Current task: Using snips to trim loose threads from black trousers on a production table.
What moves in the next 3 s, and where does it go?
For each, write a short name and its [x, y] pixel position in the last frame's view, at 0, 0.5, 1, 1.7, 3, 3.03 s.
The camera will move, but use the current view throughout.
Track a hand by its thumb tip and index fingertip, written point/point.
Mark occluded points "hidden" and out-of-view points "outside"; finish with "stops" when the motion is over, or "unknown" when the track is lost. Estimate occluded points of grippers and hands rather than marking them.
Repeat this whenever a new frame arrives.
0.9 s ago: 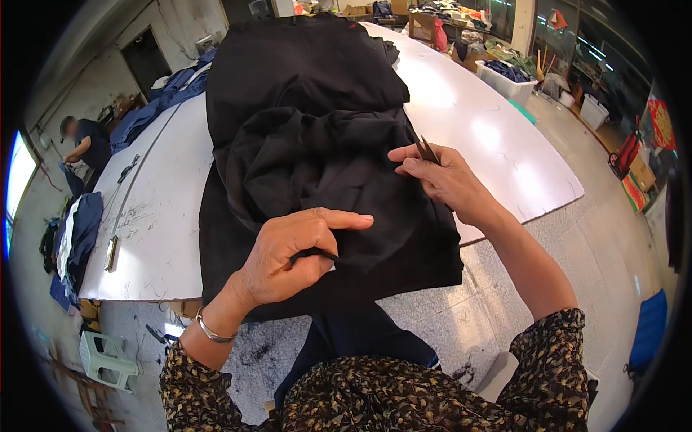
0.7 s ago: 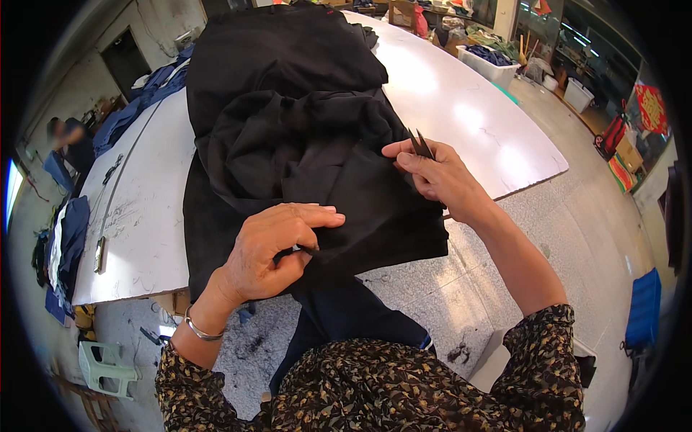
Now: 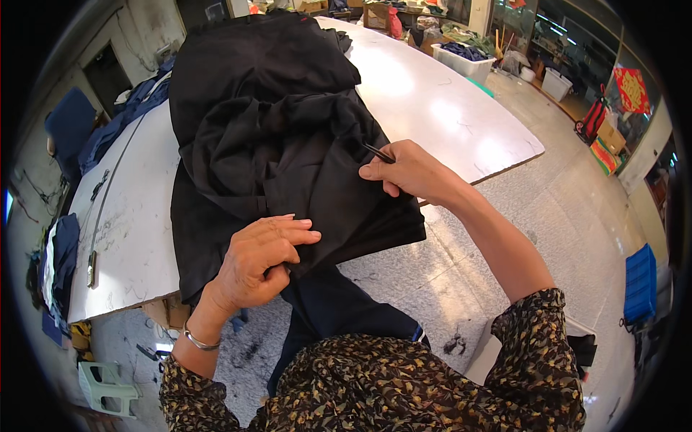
black thread snips: [379, 154] [445, 184] [470, 256] [435, 197] [423, 176] [425, 177]
black trousers: [283, 162] [295, 165] [299, 168] [305, 165] stops
left hand: [276, 264]/[286, 263] [302, 267]/[299, 263] [391, 219]/[406, 194] [389, 187]/[386, 190] [364, 202]/[375, 190] [354, 191]/[366, 183]
right hand: [365, 172]/[380, 180] [415, 188]/[415, 200] [439, 262]/[438, 266] [433, 212]/[442, 192] [397, 187]/[400, 201] [397, 186]/[401, 199]

